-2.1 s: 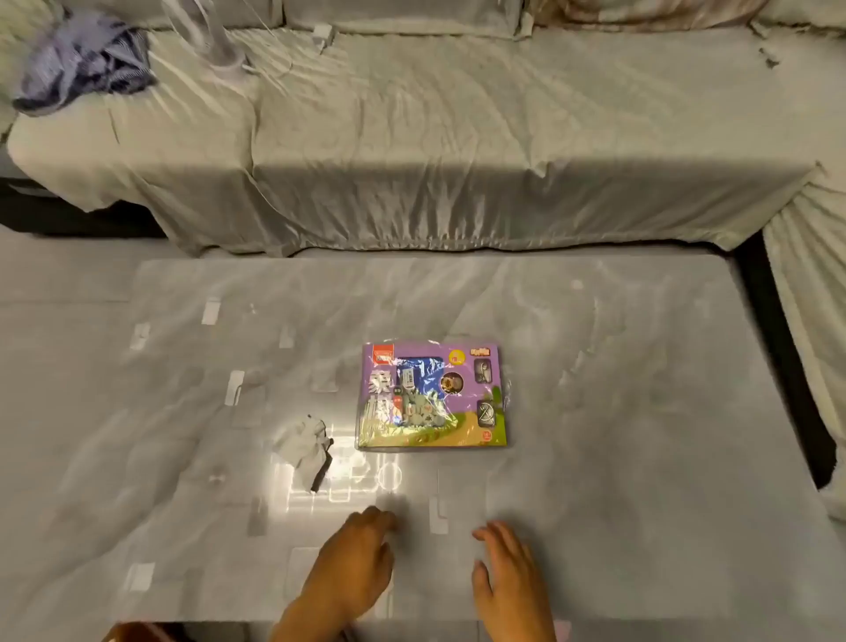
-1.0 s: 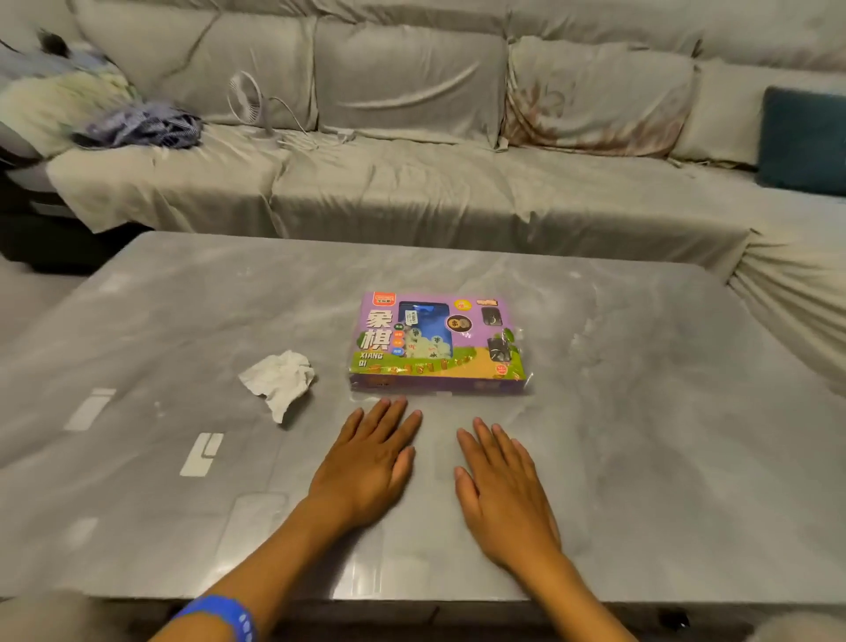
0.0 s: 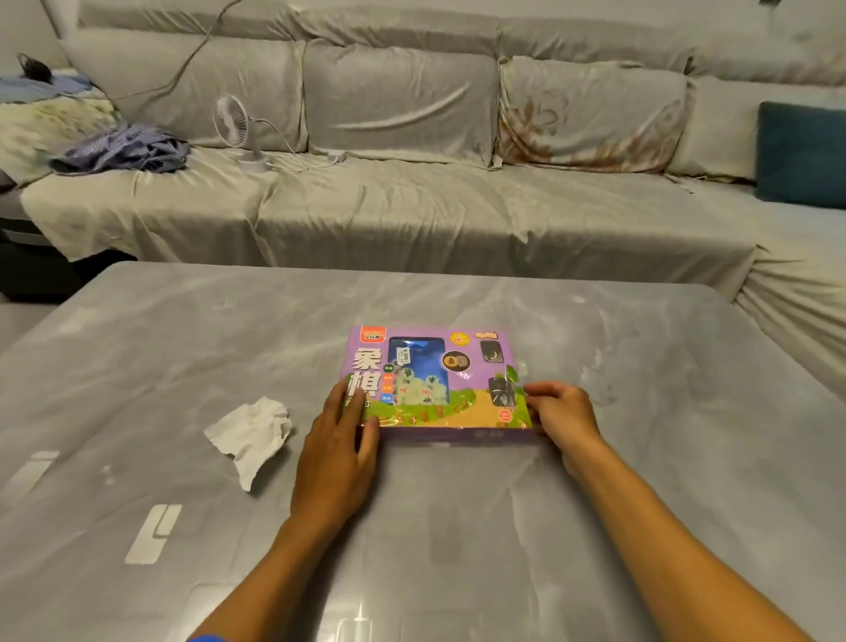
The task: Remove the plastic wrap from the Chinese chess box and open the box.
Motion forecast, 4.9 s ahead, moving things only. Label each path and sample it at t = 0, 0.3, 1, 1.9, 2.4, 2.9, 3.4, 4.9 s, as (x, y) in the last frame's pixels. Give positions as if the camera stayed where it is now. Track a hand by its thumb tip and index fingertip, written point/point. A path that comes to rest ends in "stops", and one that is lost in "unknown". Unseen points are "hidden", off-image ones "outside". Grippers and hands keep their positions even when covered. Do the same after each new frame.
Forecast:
purple Chinese chess cardboard box: (436, 384) (437, 382) (457, 389) (501, 416) (477, 430) (446, 452) (451, 458) (454, 468)
clear plastic wrap: (439, 384) (440, 382) (447, 388) (246, 319) (248, 351) stops
blue chess piece case with clear lid: (420, 373) (421, 373) (437, 379) (479, 402) (456, 416) (425, 439) (427, 446) (427, 455)
metal wire ring puzzle: (492, 352) (492, 352) (523, 348) (569, 382) (542, 389) (515, 409) (512, 413) (510, 420)
metal wire ring puzzle: (502, 392) (502, 392) (534, 405) (578, 439) (553, 445) (533, 475) (530, 476) (529, 483)
left hand: (373, 416)/(364, 382) (373, 416)/(362, 381) (362, 391)/(354, 385) (143, 329)/(145, 314) (272, 377)/(258, 350) (356, 450)/(358, 457) (360, 447)/(359, 455) (364, 466)/(366, 432)
right hand: (530, 399)/(523, 392) (512, 380)/(516, 391) (536, 380)/(520, 382) (575, 421)/(551, 414) (549, 425)/(533, 431) (531, 453)/(518, 459) (527, 443)/(567, 440) (528, 437)/(537, 431)

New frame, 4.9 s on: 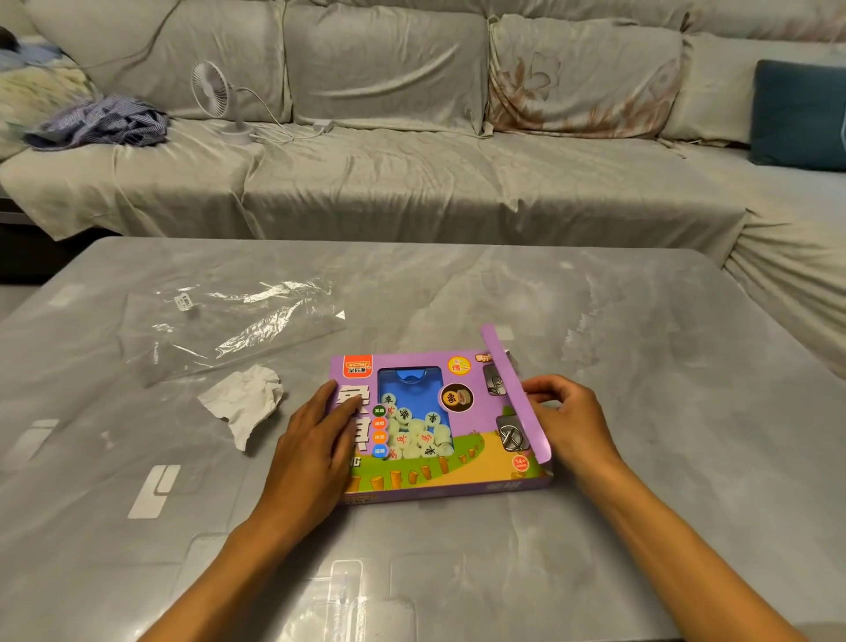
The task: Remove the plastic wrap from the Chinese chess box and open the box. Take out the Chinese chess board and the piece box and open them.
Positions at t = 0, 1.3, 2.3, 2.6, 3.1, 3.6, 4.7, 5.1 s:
purple Chinese chess cardboard box: (440, 425) (444, 422) (444, 292) stops
clear plastic packaging tray: hidden (588, 415) (595, 410) (505, 421) (415, 446) (408, 454) stops
blue chess piece case with clear lid: (415, 414) (587, 412) (596, 401) (506, 411) (399, 444) (395, 441) (384, 438) (387, 444)
metal wire ring puzzle: (496, 380) (642, 381) (653, 378) (569, 381) (483, 400) hidden hidden hidden
metal wire ring puzzle: (512, 436) hidden hidden (590, 429) (498, 463) (494, 454) stops
white chess board sheet with red grid: hidden hidden (551, 384) (462, 397) (332, 443) (321, 436) (297, 434) (304, 440)
left hand: (354, 424)/(355, 394) (392, 500)/(399, 442) (402, 342)/(402, 313) (397, 375)/(393, 363) (328, 441)/(311, 413) (360, 527)/(334, 406) (367, 501)/(328, 389) (368, 500)/(329, 389)
right hand: (510, 393)/(519, 388) (675, 412)/(681, 393) (683, 408)/(685, 388) (595, 416)/(594, 393) (507, 442)/(501, 415) (393, 469)/(381, 382) (390, 470)/(360, 391) (389, 480)/(362, 390)

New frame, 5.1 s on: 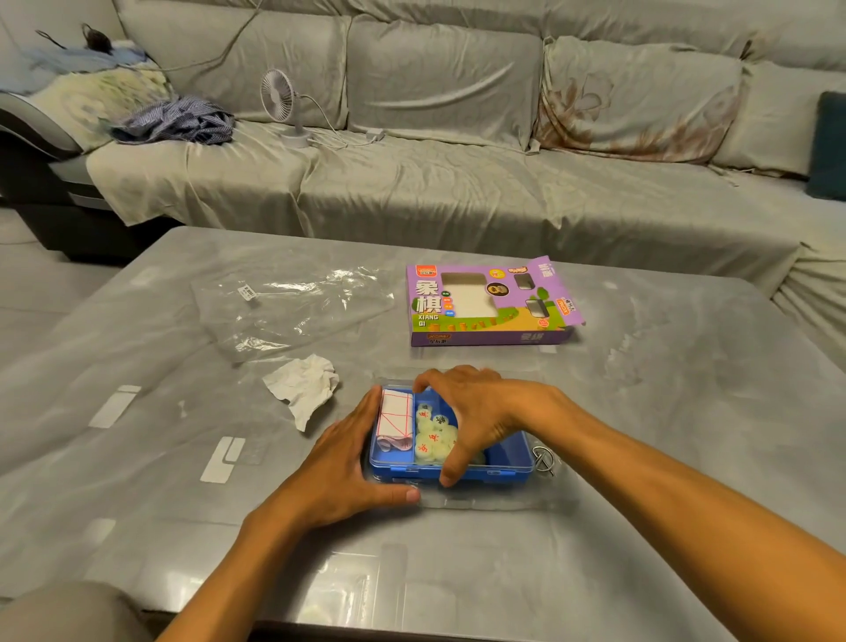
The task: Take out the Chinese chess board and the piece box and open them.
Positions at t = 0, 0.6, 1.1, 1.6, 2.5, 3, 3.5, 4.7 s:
clear plastic packaging tray: (463, 453) (470, 443) (469, 441) (463, 440) (449, 427) stops
blue chess piece case with clear lid: (449, 436) (611, 412) (656, 436) stops
metal wire ring puzzle: hidden (526, 407) (526, 407) (524, 404) (590, 354) (598, 359) stops
metal wire ring puzzle: (543, 459) (543, 459) (543, 459) (543, 459) (543, 459) (520, 445) (511, 450) (618, 359)
small white instruction leaflet: hidden (464, 440) (464, 440) (464, 440) (464, 440) (464, 440) (464, 440) (433, 432)
white chess board sheet with red grid: (395, 420) (572, 367) (615, 387) stops
left hand: (421, 488)/(386, 383) (417, 489)/(402, 404) (438, 478)/(440, 438) (429, 475)/(430, 435) (416, 462)/(418, 426) stops
right hand: (438, 473)/(414, 387) (581, 438)/(608, 363) (552, 399)/(554, 383) (521, 402)/(530, 393) (581, 347)/(580, 351) (527, 437)/(530, 430) (496, 440)/(511, 449) (431, 439)/(442, 409)

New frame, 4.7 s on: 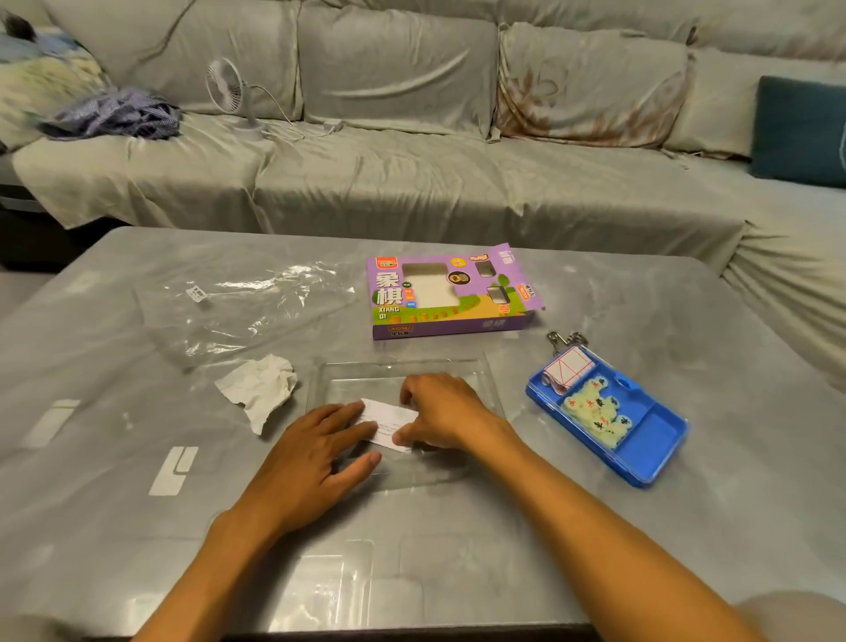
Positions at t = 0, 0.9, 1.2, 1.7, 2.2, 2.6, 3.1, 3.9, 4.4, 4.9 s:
clear plastic packaging tray: (407, 420) (425, 415) (354, 319) (407, 269) (436, 278) (428, 279) stops
blue chess piece case with clear lid: (607, 414) (607, 414) (607, 414) (607, 414) (607, 414) (609, 413) (483, 462) (434, 481) (429, 445) (434, 462)
small white instruction leaflet: (389, 425) (618, 334) (639, 355) stops
white chess board sheet with red grid: (568, 369) (568, 369) (568, 369) (568, 369) (568, 369) (572, 368) (432, 432) (453, 419) (479, 421) (491, 451)
left hand: (374, 453)/(377, 418) (374, 445)/(377, 437) (303, 374)/(300, 361) (401, 304)/(395, 283) (396, 327)/(403, 286) (377, 428)/(385, 379) (378, 477)/(386, 409) (429, 482)/(403, 423) (444, 475)/(424, 394) (405, 516)/(419, 435)
right hand: (395, 432)/(405, 401) (590, 350)/(615, 338) (549, 372)/(551, 363) (504, 390)/(506, 383) (497, 398)/(498, 383) (558, 435)/(595, 358) (460, 516)/(446, 403) (483, 440)/(495, 434) (448, 482)/(443, 450) (419, 523)/(434, 489)

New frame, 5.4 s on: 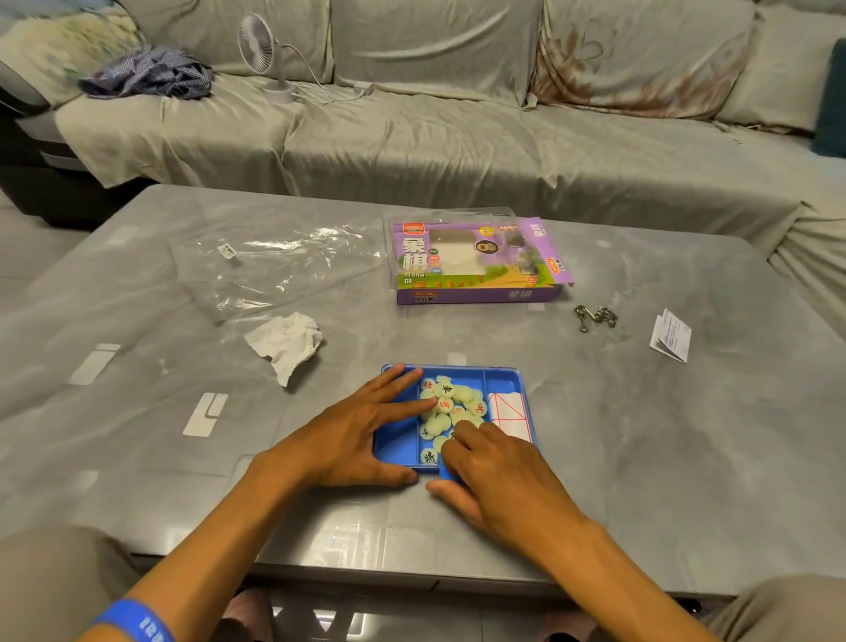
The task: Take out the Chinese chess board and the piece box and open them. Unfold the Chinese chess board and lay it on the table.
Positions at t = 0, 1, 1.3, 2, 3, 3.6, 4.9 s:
blue chess piece case with clear lid: (453, 421) (456, 416) (456, 416) (456, 419) (459, 418) (448, 417) (258, 372)
white chess board sheet with red grid: (510, 416) (511, 429) (511, 429) (513, 428) (640, 359) (689, 400) (689, 400)
left hand: (421, 472)/(439, 396) (429, 454)/(400, 351) (429, 457)/(406, 356) (433, 462)/(405, 361) (433, 462)/(409, 365) (427, 455)/(402, 381) (381, 434)/(394, 382)
right hand: (426, 488)/(442, 461) (536, 300)/(521, 322) (516, 319)/(523, 348) (503, 433)/(506, 392) (654, 349)/(659, 354) (489, 407)/(491, 384) (428, 422)/(423, 391)

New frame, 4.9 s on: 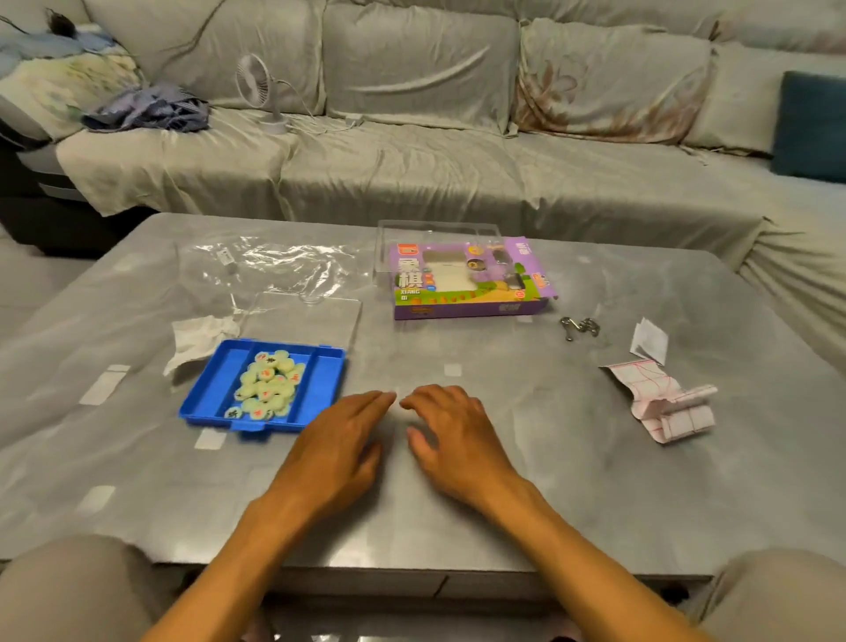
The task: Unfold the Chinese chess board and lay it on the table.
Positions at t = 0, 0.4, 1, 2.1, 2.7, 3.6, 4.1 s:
white chess board sheet with red grid: (665, 401) (654, 392) (538, 414) (452, 433) (475, 452) (483, 469) (494, 467)
left hand: (386, 440)/(396, 391) (423, 449)/(424, 414) (457, 475)/(465, 459) (442, 436)/(448, 433) (428, 427)/(418, 411) (439, 441)/(425, 381) (443, 437)/(421, 379)
right hand: (430, 427)/(423, 399) (636, 409)/(647, 403) (553, 445)/(551, 408) (465, 440)/(471, 419) (490, 433)/(491, 439) (490, 429)/(454, 436) (484, 438)/(462, 446)

